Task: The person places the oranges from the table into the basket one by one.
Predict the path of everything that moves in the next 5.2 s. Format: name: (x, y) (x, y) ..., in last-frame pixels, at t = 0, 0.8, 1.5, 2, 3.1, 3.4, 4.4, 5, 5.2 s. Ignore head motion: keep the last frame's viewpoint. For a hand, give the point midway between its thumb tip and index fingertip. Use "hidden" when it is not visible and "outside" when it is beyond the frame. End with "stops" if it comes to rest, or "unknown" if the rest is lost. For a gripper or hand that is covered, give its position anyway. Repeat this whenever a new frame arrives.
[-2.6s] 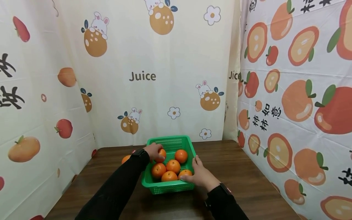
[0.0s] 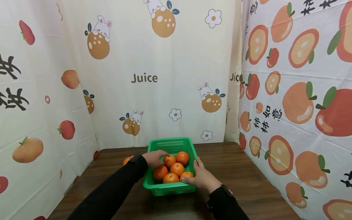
orange: (129, 162) (129, 162) (129, 162) (129, 162) (128, 168) (128, 170) (128, 173) (124, 174) (125, 173)
left hand: (166, 162) (151, 158) (134, 158) (132, 158) (133, 171) (134, 174) (136, 176) (129, 169) (131, 171)

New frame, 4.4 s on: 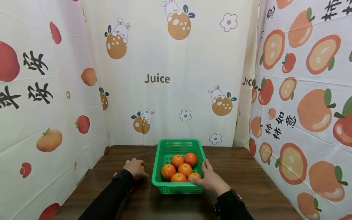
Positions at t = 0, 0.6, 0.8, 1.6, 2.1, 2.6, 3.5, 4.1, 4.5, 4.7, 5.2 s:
orange: (139, 170) (135, 170) (135, 169) (134, 171) (133, 174) (133, 175) (133, 174) (135, 169) (135, 168) (135, 166) (139, 161)
left hand: (145, 173) (139, 166) (141, 168) (137, 175) (137, 176) (138, 176) (139, 176) (140, 172) (141, 170) (141, 168) (144, 163)

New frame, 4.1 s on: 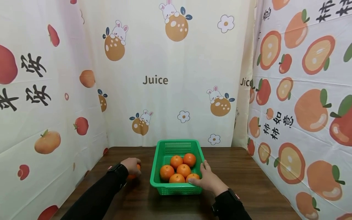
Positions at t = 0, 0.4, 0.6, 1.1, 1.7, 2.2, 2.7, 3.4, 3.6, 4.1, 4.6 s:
orange: (134, 170) (134, 169) (134, 167) (138, 162) (139, 160) (141, 157) (144, 155) (148, 152) (150, 152) (154, 150) (157, 150)
left hand: (139, 173) (140, 171) (140, 169) (143, 164) (144, 162) (146, 160) (150, 158) (153, 155) (155, 154) (159, 153) (162, 152)

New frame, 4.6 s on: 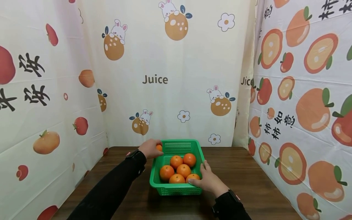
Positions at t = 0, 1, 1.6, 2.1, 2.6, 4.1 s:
orange: (157, 150) (162, 150) (163, 149) (165, 148) (167, 148) (167, 154)
left hand: (162, 152) (168, 152) (168, 152) (167, 152) (169, 151) (171, 156)

